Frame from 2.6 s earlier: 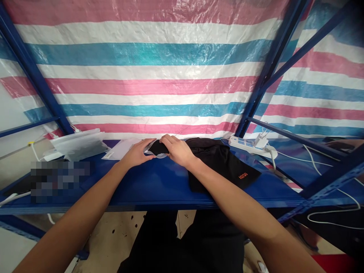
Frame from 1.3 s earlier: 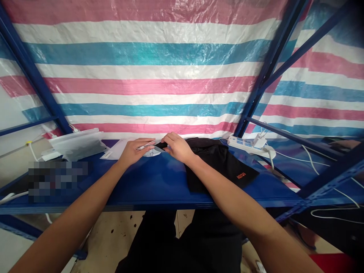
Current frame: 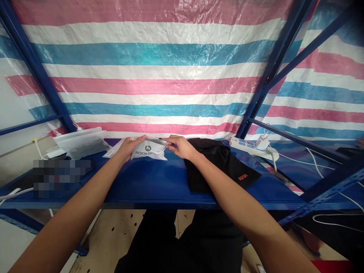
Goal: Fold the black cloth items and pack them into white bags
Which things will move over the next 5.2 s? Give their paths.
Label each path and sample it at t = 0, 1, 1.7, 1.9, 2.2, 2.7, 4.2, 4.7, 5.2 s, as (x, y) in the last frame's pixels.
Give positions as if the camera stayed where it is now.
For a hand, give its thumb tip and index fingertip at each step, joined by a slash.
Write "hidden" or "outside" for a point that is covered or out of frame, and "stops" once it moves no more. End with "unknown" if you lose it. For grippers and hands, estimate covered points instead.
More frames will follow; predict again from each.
white translucent logo bag: (149, 149) (158, 150) (160, 147) (158, 149) (161, 150) (164, 147) (114, 133) stops
left hand: (147, 138)/(145, 140) (153, 143)/(153, 143) (158, 144)/(161, 139) (157, 148)/(162, 146) (159, 149)/(165, 146) (154, 142)/(155, 142) unknown
right hand: (168, 146)/(161, 140) (166, 142)/(162, 143) (167, 144)/(165, 139) (158, 152)/(155, 144) (161, 147)/(159, 146) (175, 140)/(175, 139) (117, 129)/(117, 131) (113, 121)/(120, 131) (121, 129)/(130, 126)

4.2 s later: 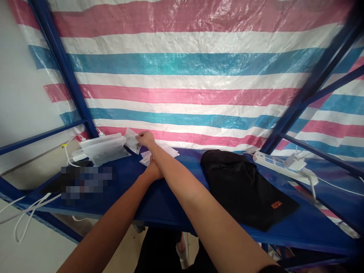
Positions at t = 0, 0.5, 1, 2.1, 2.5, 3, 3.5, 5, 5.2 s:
black cloth item with orange logo: (245, 187) (245, 187) (245, 187) (237, 187) (229, 189) (173, 177) (188, 179) (185, 173) (183, 173)
right hand: (136, 137)/(136, 139) (134, 130)/(139, 139) (142, 138)/(149, 134) (203, 164)/(203, 157) (206, 157)/(203, 153) (195, 150)/(198, 149) (205, 150)/(205, 140) (190, 162)/(189, 163) (186, 161)/(186, 164)

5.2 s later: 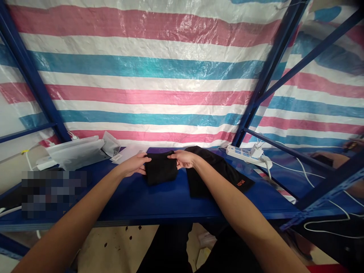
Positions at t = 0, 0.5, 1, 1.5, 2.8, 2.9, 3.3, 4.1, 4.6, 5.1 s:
black cloth item with orange logo: (162, 168) (160, 168) (160, 161) (159, 158) (161, 161) (161, 161) (162, 161) (166, 165) (166, 163) (169, 160)
left hand: (154, 158)/(154, 156) (152, 159)/(155, 153) (151, 155)/(159, 157) (159, 156)/(159, 153) (158, 160)/(161, 157) (158, 159)/(161, 155) (158, 157)/(162, 156) (164, 168)/(167, 161) (161, 167)/(165, 161) (165, 160)/(165, 160)
right hand: (165, 157)/(166, 160) (166, 158)/(166, 154) (168, 162)/(164, 151) (165, 159)/(164, 145) (167, 159)/(159, 153) (167, 160)/(160, 154) (163, 166)/(161, 157) (169, 157)/(167, 159) (166, 170)/(167, 161) (172, 163)/(169, 157)

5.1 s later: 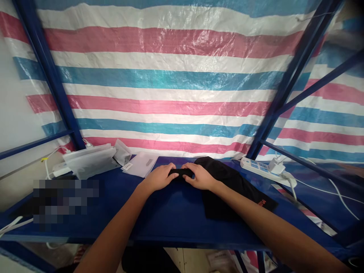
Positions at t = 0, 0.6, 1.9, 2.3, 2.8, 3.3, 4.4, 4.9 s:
black cloth item with orange logo: (181, 174) (177, 176) (176, 181) (174, 177) (176, 171) (180, 168) stops
left hand: (177, 174)/(176, 173) (177, 179)/(171, 179) (176, 182)/(176, 176) (173, 180)/(172, 173) (162, 170)/(162, 162) (147, 169)/(146, 170) (152, 166)/(150, 162) (154, 167)/(156, 169)
right hand: (184, 177)/(181, 170) (182, 175)/(181, 174) (183, 184)/(180, 181) (181, 183)/(178, 161) (183, 172)/(181, 168) (185, 171)/(185, 167) stops

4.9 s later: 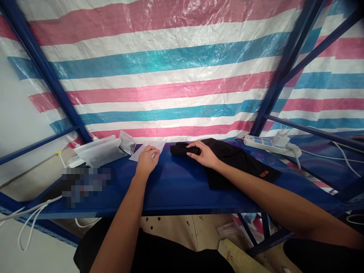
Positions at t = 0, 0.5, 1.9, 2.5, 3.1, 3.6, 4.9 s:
white translucent bag: (152, 149) (157, 148) (160, 150) (165, 142) (172, 154) (169, 155) (174, 157)
left hand: (159, 152)/(161, 154) (155, 150)/(156, 151) (164, 157)/(165, 142) (168, 159)/(176, 144) (174, 162)/(180, 146) (175, 160)/(173, 148) (174, 153)/(173, 152)
right hand: (188, 153)/(187, 148) (188, 153)/(187, 148) (188, 155)/(185, 149) (190, 144)/(190, 144) (187, 147)/(184, 151) (184, 160)/(183, 142) (178, 165)/(177, 154)

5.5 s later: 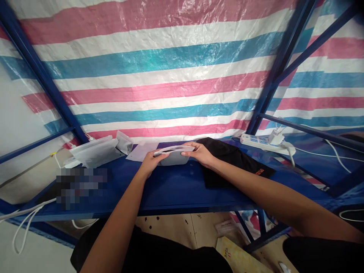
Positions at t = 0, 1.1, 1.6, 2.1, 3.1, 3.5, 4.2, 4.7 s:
white translucent bag: (173, 156) (183, 153) (178, 153) (174, 155) (173, 159) (179, 148) (141, 143) (108, 152)
left hand: (170, 153)/(170, 149) (178, 161)/(183, 158) (170, 155)/(176, 150) (163, 149)/(165, 150) (158, 148)/(160, 154) (153, 158)/(154, 156) (166, 163)/(169, 160) (166, 162)/(170, 161)
right hand: (182, 154)/(182, 146) (175, 165)/(170, 160) (186, 150)/(183, 149) (186, 150)/(184, 147) (182, 151)/(186, 156) (187, 145)/(191, 146) (151, 134)/(153, 137) (120, 143)/(121, 144)

